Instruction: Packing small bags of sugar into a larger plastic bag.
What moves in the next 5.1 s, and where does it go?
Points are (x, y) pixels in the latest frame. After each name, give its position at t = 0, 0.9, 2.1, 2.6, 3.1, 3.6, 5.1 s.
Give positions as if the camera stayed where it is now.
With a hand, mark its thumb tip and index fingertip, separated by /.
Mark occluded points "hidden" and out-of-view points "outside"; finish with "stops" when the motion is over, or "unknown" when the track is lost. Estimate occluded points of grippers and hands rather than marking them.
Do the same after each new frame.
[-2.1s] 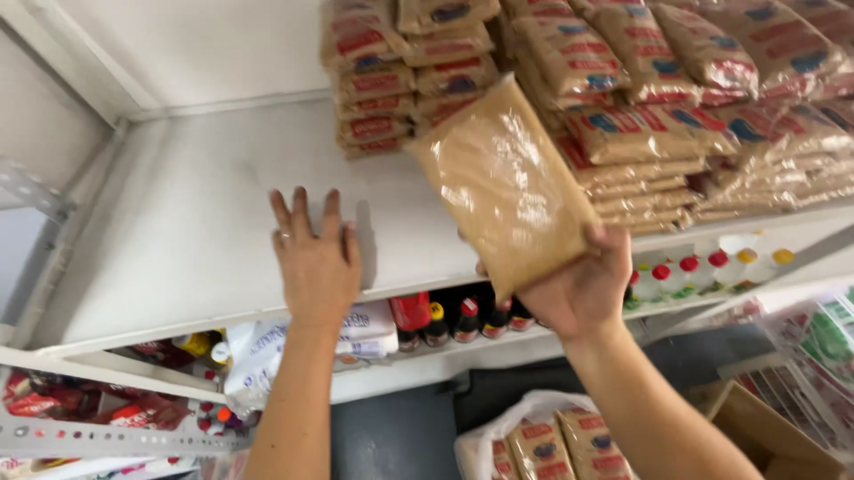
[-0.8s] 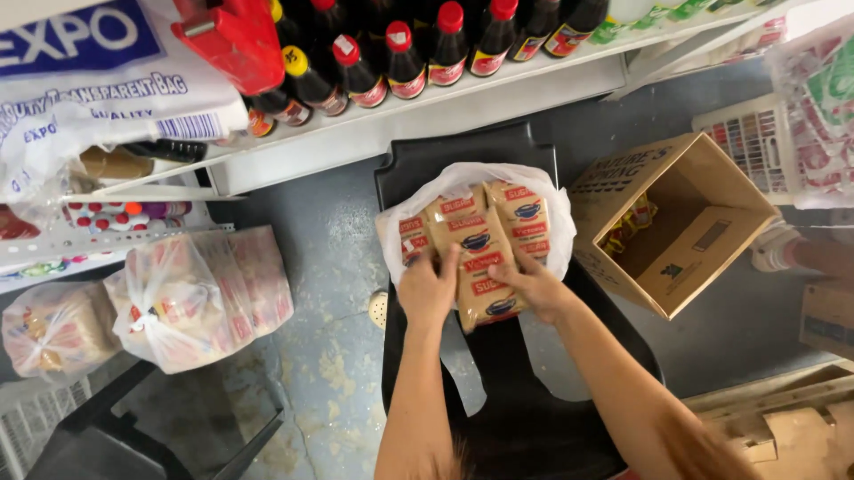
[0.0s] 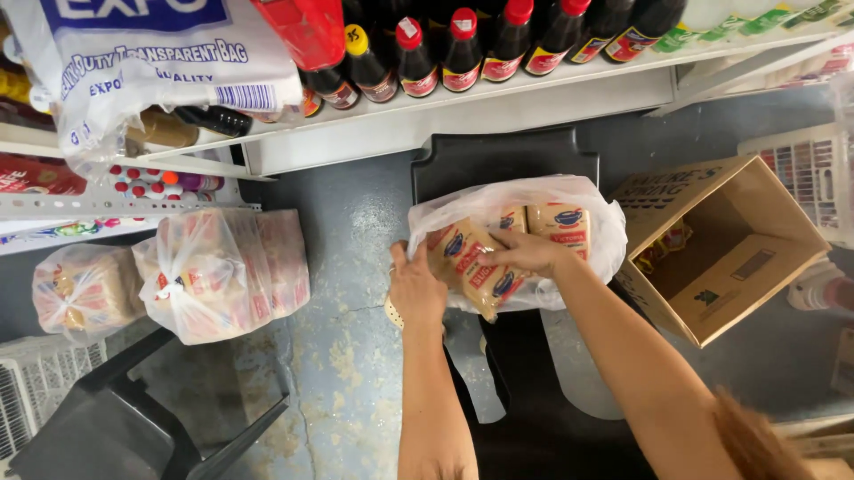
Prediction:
small brown sugar packet: (476, 267) (442, 243) (440, 252) stops
large translucent plastic bag: (515, 243) (500, 239) (490, 244) stops
left hand: (431, 277)/(424, 236) (428, 266)/(403, 213) (428, 258)/(414, 216) unknown
right hand: (479, 260)/(472, 248) (451, 261)/(463, 229) (460, 253)/(441, 237) outside outside unknown

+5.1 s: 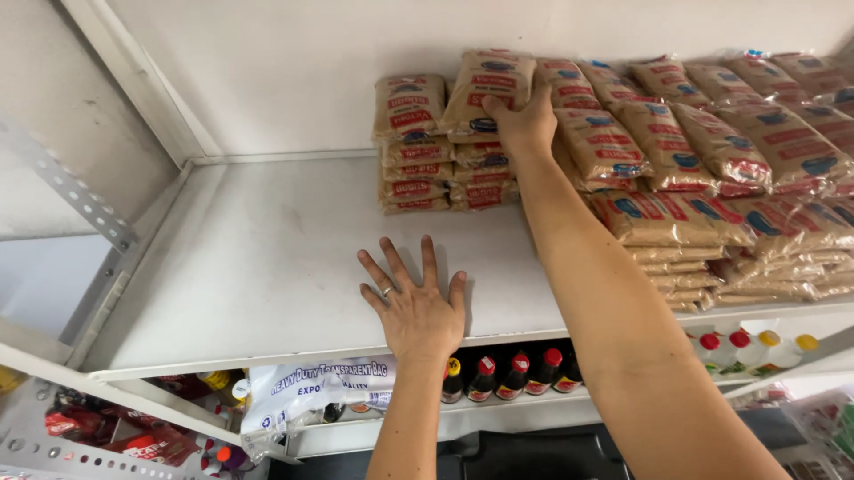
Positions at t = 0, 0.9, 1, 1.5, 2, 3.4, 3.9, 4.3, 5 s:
small brown sugar packet: (487, 96) (503, 212) (539, 223) (623, 468) outside outside stops
left hand: (461, 274)/(424, 240) (472, 291)/(439, 271) (486, 294)/(444, 273) (505, 393)/(490, 368) outside outside outside (512, 476)/outside outside
right hand: (483, 100)/(539, 74) (496, 225)/(514, 196) (524, 246)/(543, 214) outside/(619, 456) outside outside outside stops

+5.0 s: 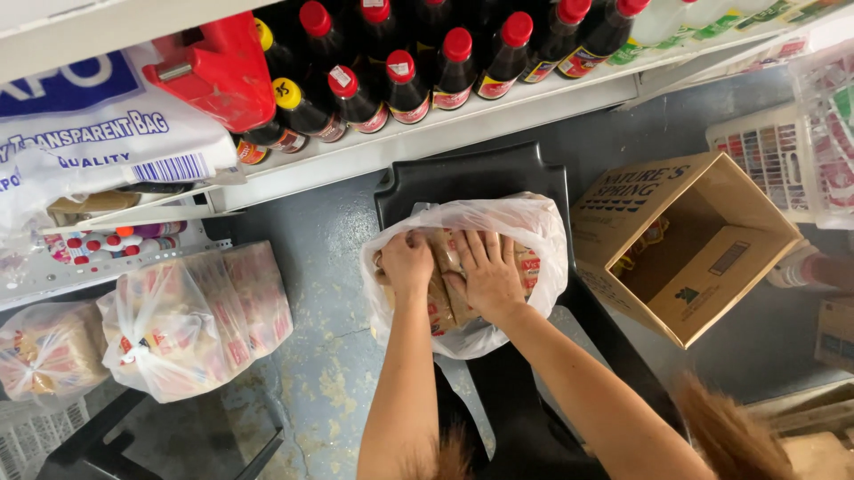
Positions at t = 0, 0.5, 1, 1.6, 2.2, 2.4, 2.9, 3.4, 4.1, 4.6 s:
small brown sugar packet: hidden hidden hidden hidden hidden hidden hidden (235, 121) (408, 335) (484, 315)
left hand: (422, 230)/(415, 235) (386, 283)/(405, 250) unknown
right hand: (446, 277)/(460, 228) (463, 273)/(464, 237) unknown

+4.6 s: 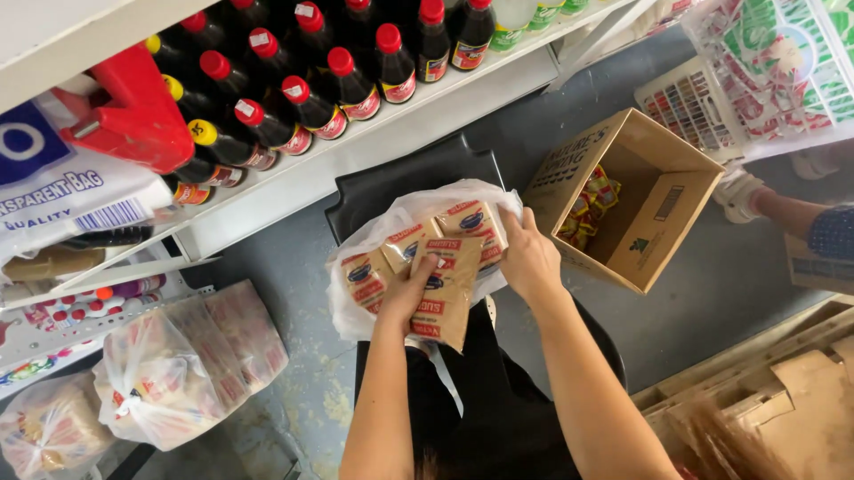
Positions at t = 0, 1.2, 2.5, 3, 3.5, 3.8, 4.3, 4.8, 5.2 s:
small brown sugar packet: (442, 289) (470, 239) (461, 245) stops
large translucent plastic bag: (424, 260) (430, 252) (411, 259) (362, 286) stops
left hand: (433, 257)/(430, 262) (473, 241)/(451, 241) (416, 276)/(396, 239) (344, 319)/(338, 280) (91, 251)/outside unknown
right hand: (506, 255)/(502, 210) (516, 256)/(506, 205) (490, 252)/(487, 199) (441, 317)/(425, 297) (167, 269)/(45, 216) outside unknown

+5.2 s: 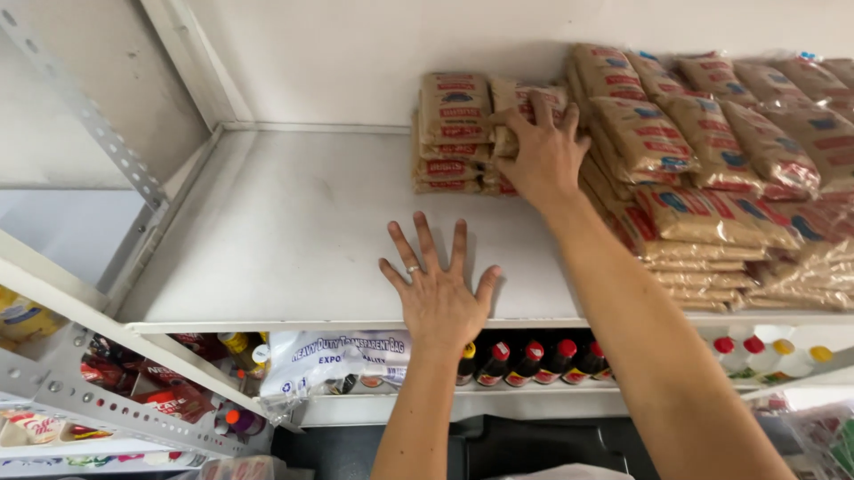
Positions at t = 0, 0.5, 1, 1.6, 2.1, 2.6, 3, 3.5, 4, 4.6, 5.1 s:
small brown sugar packet: (526, 117) (587, 423) outside outside outside outside outside outside stops
large translucent plastic bag: (560, 473) (560, 473) (560, 473) (560, 473) outside outside outside outside outside outside outside
left hand: (498, 268)/(459, 222) (479, 374)/(478, 339) outside outside outside outside outside outside outside outside outside
right hand: (492, 167)/(497, 120) outside/(643, 420) outside outside outside outside outside outside outside outside outside

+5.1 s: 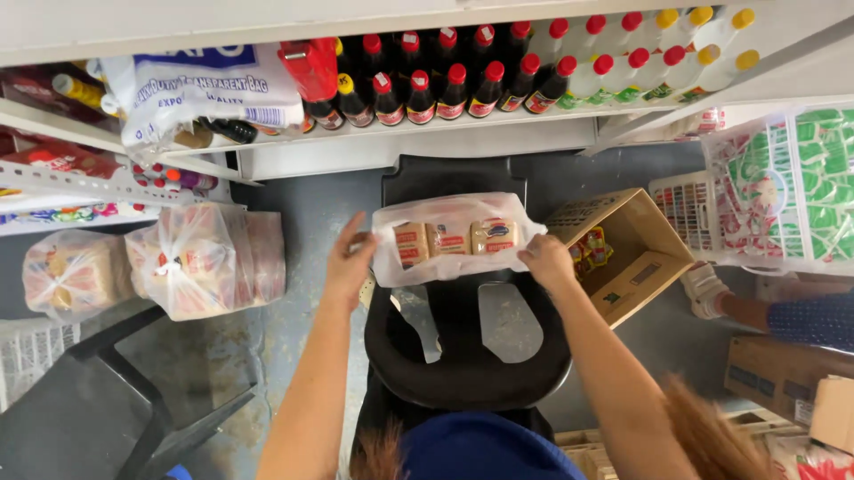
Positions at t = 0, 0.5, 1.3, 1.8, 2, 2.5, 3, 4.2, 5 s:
left hand: (378, 241)/(362, 216) (443, 267)/(425, 218) (449, 244)/(453, 249) (462, 250)/(464, 248) (454, 239)/(461, 251) (465, 240)/(468, 245) (432, 243)/(432, 231) (422, 256)/(426, 251) (451, 254)/(450, 255)
right hand: (520, 256)/(531, 250) (506, 245)/(508, 227) (521, 232)/(505, 241) (484, 265)/(474, 242) (496, 272)/(489, 257) (498, 263)/(499, 267) (496, 240)/(500, 240) (464, 285)/(464, 277) (446, 272)/(446, 259)

